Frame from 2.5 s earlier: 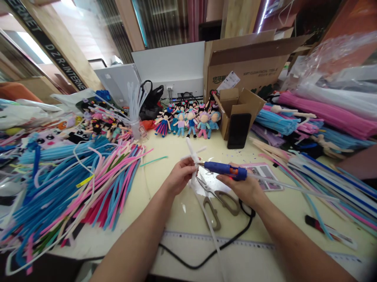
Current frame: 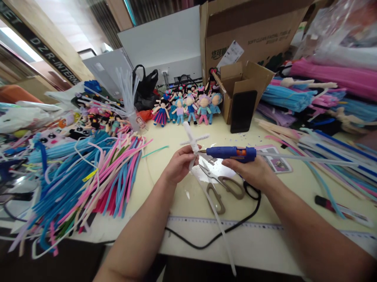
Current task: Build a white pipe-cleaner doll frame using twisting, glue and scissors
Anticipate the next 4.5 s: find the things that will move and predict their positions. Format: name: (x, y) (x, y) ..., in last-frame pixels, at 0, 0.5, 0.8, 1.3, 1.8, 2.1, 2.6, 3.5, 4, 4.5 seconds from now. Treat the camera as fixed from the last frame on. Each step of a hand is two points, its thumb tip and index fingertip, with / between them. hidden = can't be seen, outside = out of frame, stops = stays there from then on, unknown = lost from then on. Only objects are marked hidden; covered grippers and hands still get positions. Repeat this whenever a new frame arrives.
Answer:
white pipe-cleaner doll frame: (194, 146) (195, 147) (194, 147) (195, 147) (194, 147) (191, 144) (189, 142) (196, 147) (194, 146) (188, 142)
blue hot glue gun: (233, 154) (234, 153) (235, 153) (237, 152) (237, 152) (250, 143) (278, 159) (234, 151) (249, 145) (275, 160)
left hand: (196, 156)/(199, 148) (196, 157)/(200, 148) (195, 157)/(200, 149) (195, 158)/(199, 148) (196, 158)/(199, 149) (193, 154)/(195, 144) (193, 153)/(194, 143) (197, 158)/(202, 149) (196, 156)/(199, 147) (190, 153)/(193, 143)

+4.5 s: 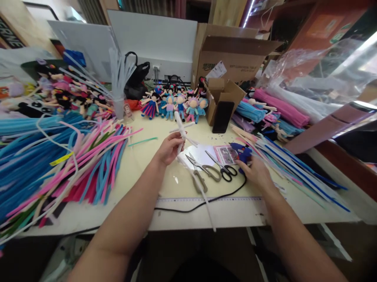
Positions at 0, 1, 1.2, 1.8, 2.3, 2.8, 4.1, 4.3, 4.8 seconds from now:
white pipe-cleaner doll frame: (183, 132) (182, 133) (189, 137) (194, 142) (196, 144) stops
left hand: (184, 142)/(186, 134) (183, 142)/(185, 136) (190, 146)/(191, 140) (195, 149)/(196, 145) (197, 151)/(196, 148) (198, 151)/(197, 148) (200, 150)/(199, 148) stops
right hand: (237, 161)/(243, 160) (214, 144)/(211, 144) (204, 146)/(204, 149) (200, 151)/(203, 154) (200, 149)/(205, 154) (200, 149)/(206, 154) stops

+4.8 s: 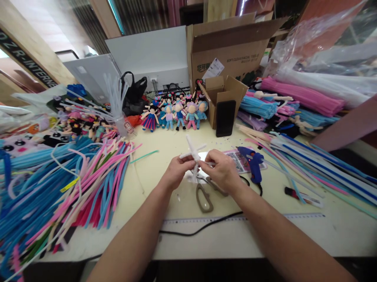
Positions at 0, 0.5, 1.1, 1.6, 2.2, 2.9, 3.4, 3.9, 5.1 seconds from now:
left hand: (197, 163)/(200, 161) (198, 164)/(201, 162) (197, 164)/(198, 163) (197, 165)/(198, 164) (198, 168)/(200, 164) (200, 171)/(201, 165) (199, 164)/(197, 157) (197, 161)/(195, 155) (194, 162)/(193, 156)
right hand: (201, 161)/(209, 167) (201, 161)/(209, 167) (203, 162)/(207, 165) (204, 161)/(207, 163) (202, 163)/(205, 164) (203, 165)/(205, 166) (199, 160)/(200, 161) (198, 160)/(200, 161) (200, 163)/(199, 165)

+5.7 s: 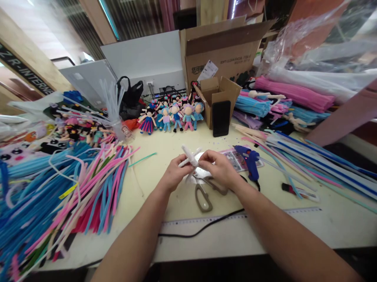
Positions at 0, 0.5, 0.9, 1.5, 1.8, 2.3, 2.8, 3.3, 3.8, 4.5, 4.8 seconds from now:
white pipe-cleaner doll frame: (192, 159) (194, 163) (191, 158) (188, 155) (185, 154) (176, 153) (186, 156) (188, 156) stops
left hand: (195, 168)/(195, 162) (198, 172)/(197, 167) (196, 167)/(195, 162) (193, 163)/(191, 156) (190, 161)/(188, 156) (180, 159)/(178, 156) (190, 164)/(189, 160) (192, 164)/(191, 160) (194, 164)/(193, 159) stops
right hand: (199, 162)/(200, 165) (201, 166)/(203, 166) (198, 166)/(200, 165) (194, 164)/(194, 164) (191, 163)/(195, 165) (193, 163)/(189, 155) (193, 164)/(192, 159) (196, 162)/(193, 162) (196, 161)/(199, 165) stops

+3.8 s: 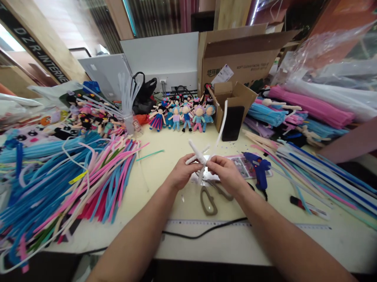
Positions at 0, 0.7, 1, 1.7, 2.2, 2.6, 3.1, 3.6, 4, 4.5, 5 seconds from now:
white pipe-cleaner doll frame: (200, 157) (202, 158) (200, 159) (197, 162) (199, 166) (200, 161) (200, 164) (200, 166) (201, 167) (204, 159) (197, 158)
left hand: (204, 166)/(203, 160) (206, 164)/(202, 161) (205, 166)/(203, 158) (205, 165)/(204, 164) (203, 168)/(205, 165) (190, 152)/(195, 152) (204, 168)/(203, 165) (204, 171)/(204, 166) (205, 172)/(205, 165) (191, 149)/(199, 163) (202, 161)/(200, 163)
right hand: (206, 162)/(209, 167) (207, 160)/(209, 168) (207, 161)/(210, 166) (205, 163)/(209, 170) (206, 163)/(210, 170) (210, 161)/(210, 163) (207, 165)/(204, 167) (207, 167)/(209, 173) (208, 166)/(212, 169) (211, 162)/(210, 164) (207, 165)/(201, 164)

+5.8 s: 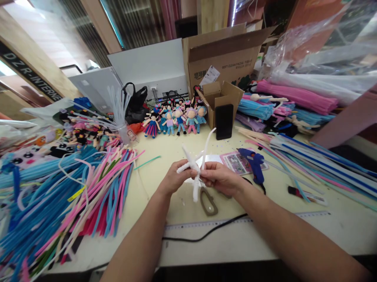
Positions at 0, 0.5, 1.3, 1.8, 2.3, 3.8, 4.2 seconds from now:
white pipe-cleaner doll frame: (194, 165) (198, 156) (192, 160) (192, 161) (193, 161) (198, 157) (196, 160)
left hand: (197, 172)/(196, 172) (195, 161)/(195, 164) (198, 162)/(197, 165) (199, 163)/(198, 161) (200, 164)/(198, 156) (195, 161)/(189, 157) (197, 162)/(193, 155)
right hand: (200, 173)/(203, 177) (202, 162)/(208, 167) (201, 165)/(200, 170) (201, 164)/(201, 167) (202, 161)/(207, 165) (205, 161)/(209, 164) (202, 163)/(201, 164)

